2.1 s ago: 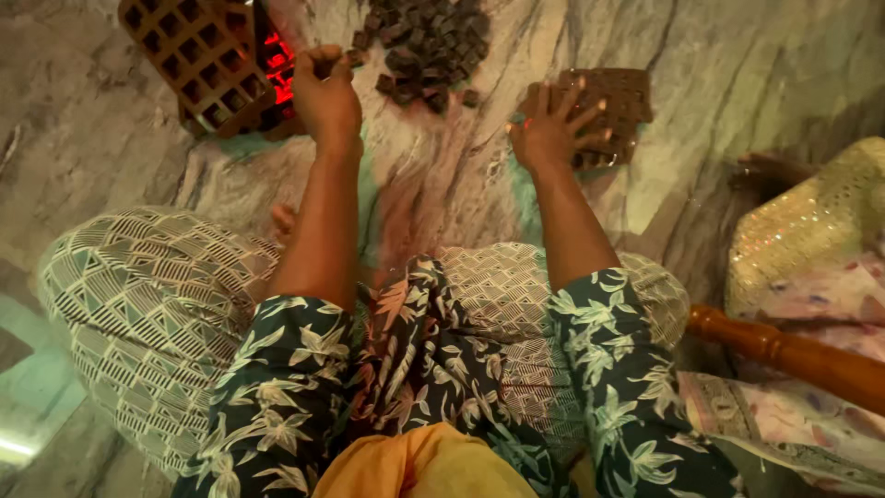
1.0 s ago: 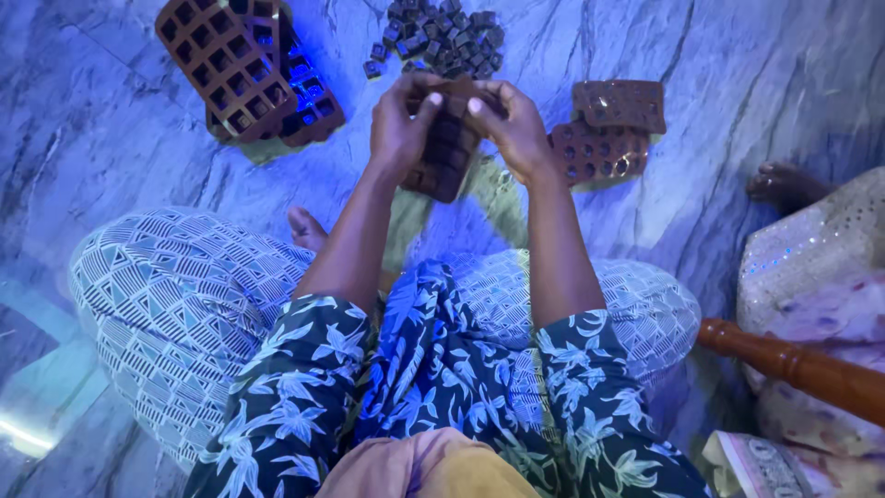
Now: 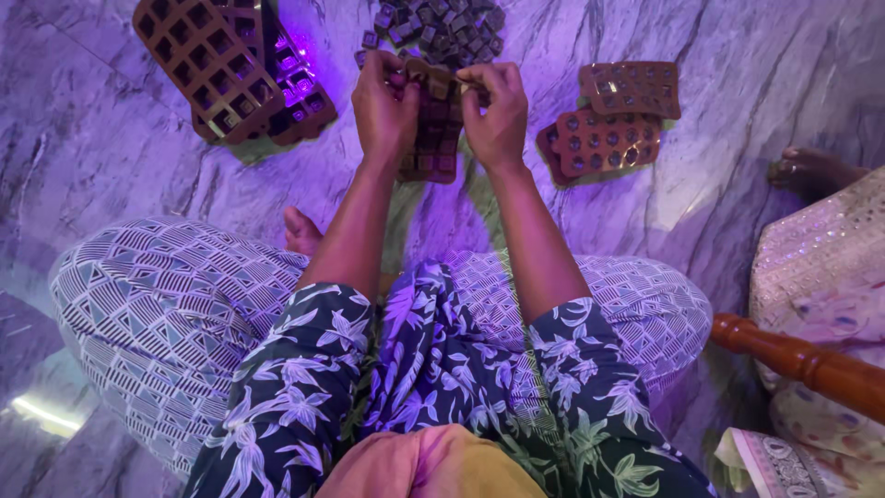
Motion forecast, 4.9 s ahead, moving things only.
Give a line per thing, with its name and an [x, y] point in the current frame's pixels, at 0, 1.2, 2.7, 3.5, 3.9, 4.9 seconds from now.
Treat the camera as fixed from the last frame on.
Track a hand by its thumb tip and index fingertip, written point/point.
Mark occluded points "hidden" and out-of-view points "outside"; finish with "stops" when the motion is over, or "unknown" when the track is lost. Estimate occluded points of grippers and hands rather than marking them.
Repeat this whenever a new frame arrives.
brown silicone mold with square cavities: [430, 122] [433, 123] [446, 129] [430, 128] [445, 108] [454, 103]
left hand: [410, 86]/[396, 71] [435, 85]/[421, 76] [428, 107]/[420, 83] [407, 100]/[401, 78] [418, 65]/[442, 73] [422, 70]/[449, 74]
right hand: [470, 90]/[464, 73] [451, 101]/[462, 77] [474, 105]/[478, 87] [465, 111]/[454, 85] [497, 70]/[475, 65] [500, 72]/[476, 64]

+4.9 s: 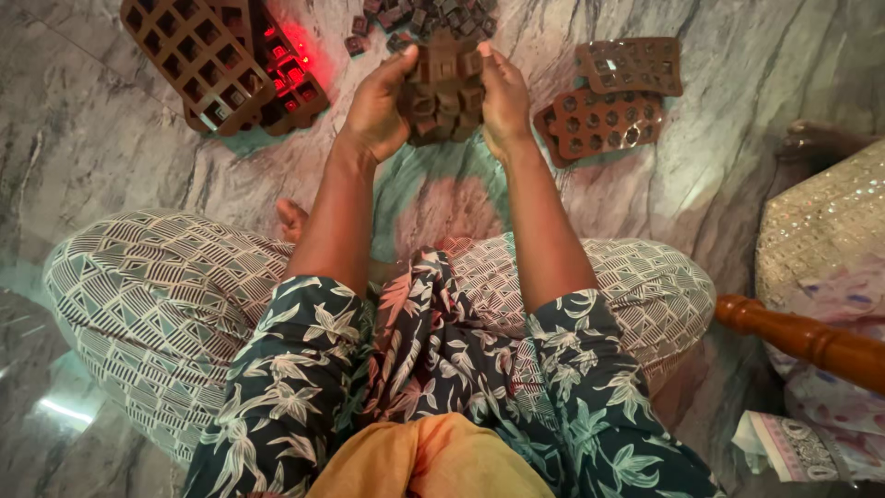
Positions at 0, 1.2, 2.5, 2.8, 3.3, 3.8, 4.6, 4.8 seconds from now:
brown silicone mold with square cavities: [444, 87] [447, 75] [441, 68] [431, 66] [448, 60] [433, 66] [439, 69] [445, 65]
left hand: [409, 53]/[438, 57] [408, 51]/[425, 53] [438, 88]/[410, 43] [416, 76]/[391, 40] [431, 81]/[419, 66] [401, 73]/[391, 56] [397, 43]/[409, 48] [400, 46]/[409, 56]
right hand: [491, 53]/[467, 46] [497, 46]/[452, 41] [465, 83]/[479, 64] [456, 77]/[468, 61] [475, 63]/[488, 53] [459, 67]/[471, 56] [480, 54]/[482, 44] [487, 52]/[492, 38]

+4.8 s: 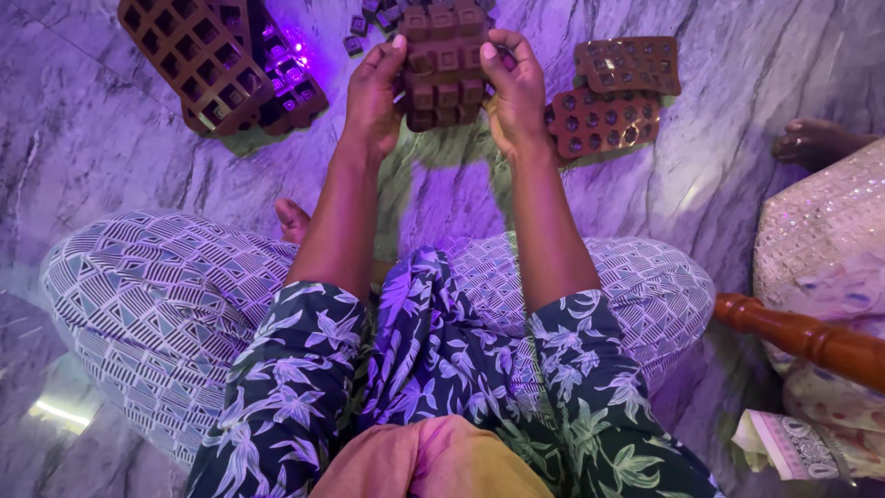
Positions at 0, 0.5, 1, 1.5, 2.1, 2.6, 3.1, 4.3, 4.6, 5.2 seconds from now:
brown silicone mold with square cavities: [444, 64] [445, 64] [430, 60] [439, 57] [442, 62] [438, 61] [432, 65] [445, 53] [451, 54] [458, 53]
left hand: [399, 45]/[408, 55] [445, 85]/[428, 49] [428, 80]/[402, 45] [414, 68]/[403, 52] [401, 48]/[410, 59] [431, 89]/[412, 59] [421, 94]/[400, 71] [436, 91]/[414, 76] [424, 87]/[413, 75] [427, 69]/[436, 71]
right hand: [486, 51]/[491, 37] [487, 51]/[495, 29] [454, 79]/[465, 70] [455, 84]/[467, 60] [459, 83]/[470, 57] [459, 92]/[466, 58] [459, 95]/[461, 72] [457, 87]/[471, 51] [463, 83]/[471, 54] [478, 74]/[485, 51]

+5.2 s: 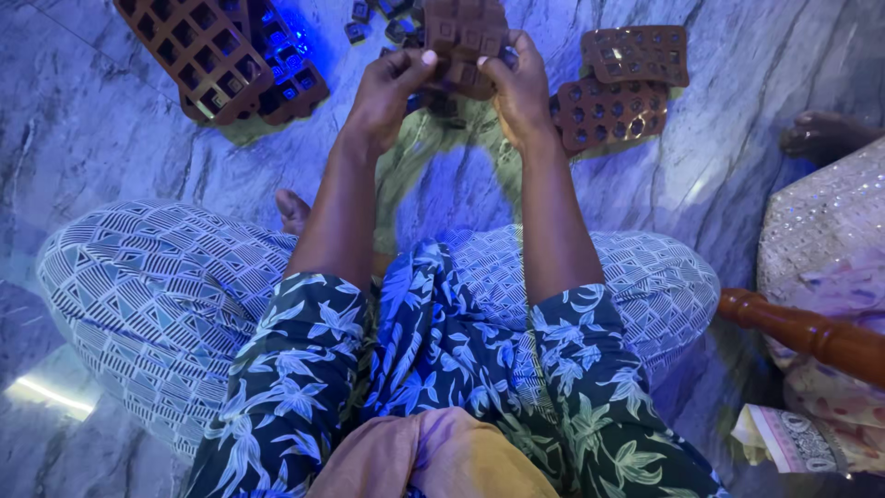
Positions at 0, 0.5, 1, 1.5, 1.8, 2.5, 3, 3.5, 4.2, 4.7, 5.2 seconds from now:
brown silicone mold with square cavities: [463, 41] [445, 40] [188, 22] [171, 37] [179, 38] [182, 38] [189, 43] stops
reddish-brown silicone mold with round cavities: [613, 112] [613, 112] [613, 112] [613, 112] [613, 112] [614, 112] [608, 81] [450, 114] [436, 87] [442, 86] [446, 80]
left hand: [431, 58]/[440, 60] [413, 24]/[418, 18] [188, 7]/outside [283, 33]/outside [312, 53]/[247, 8] [301, 34]/[270, 3] [405, 40]/outside [456, 90]/[457, 55] [414, 55]/[398, 28] [430, 57]/[422, 40] [436, 63]/[408, 15]
right hand: [483, 63]/[490, 39] [464, 72]/[463, 44] [431, 117]/[425, 95] [396, 123]/[388, 85] [535, 90]/[568, 60] [570, 103]/[580, 102] [616, 42]/[627, 38] [469, 63]/[478, 53] [460, 65]/[461, 41] [465, 54]/[499, 39] [483, 57]/[480, 47]

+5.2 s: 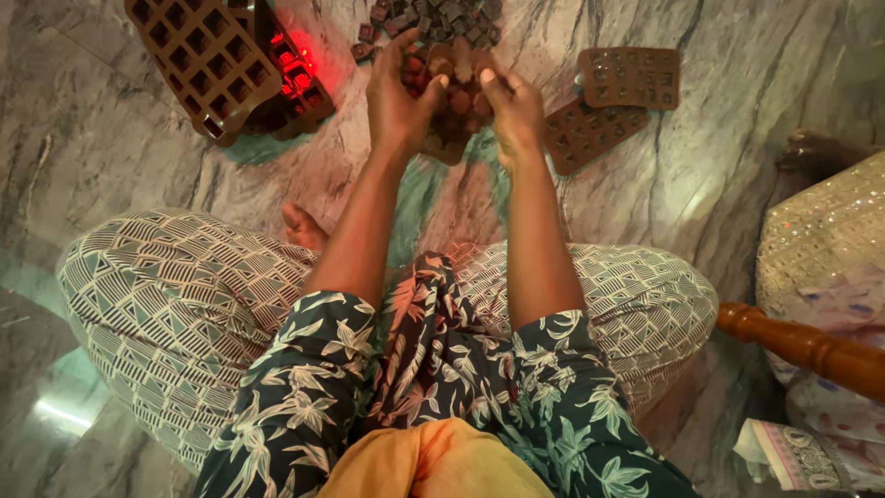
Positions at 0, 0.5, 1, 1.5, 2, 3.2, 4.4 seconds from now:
left hand: [440, 83]/[414, 37] [415, 80]/[409, 71] [452, 89]/[424, 77] [419, 87]/[416, 72] [425, 81]/[417, 74] [401, 96]/[400, 57] [446, 84]/[417, 68]
right hand: [485, 77]/[482, 68] [474, 80]/[480, 68] [483, 85]/[484, 70] [469, 86]/[471, 74] [468, 84]/[477, 69] [460, 95]/[475, 78] [475, 93]/[484, 76]

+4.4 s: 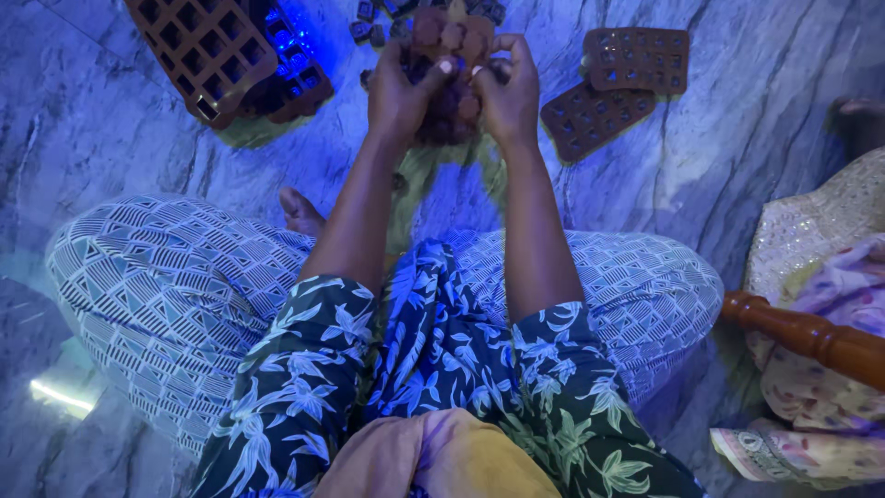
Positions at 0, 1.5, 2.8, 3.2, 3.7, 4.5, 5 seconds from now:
left hand: [449, 66]/[419, 49] [440, 55]/[415, 55] [443, 74]/[438, 56] [417, 70]/[403, 49] [422, 42]/[430, 51] [440, 89]/[428, 55] [433, 79]/[406, 66]
right hand: [479, 75]/[488, 57] [471, 86]/[465, 72] [493, 67]/[496, 64] [468, 71]/[477, 63] [491, 56]/[494, 50] [462, 86]/[470, 73] [463, 93]/[469, 84]

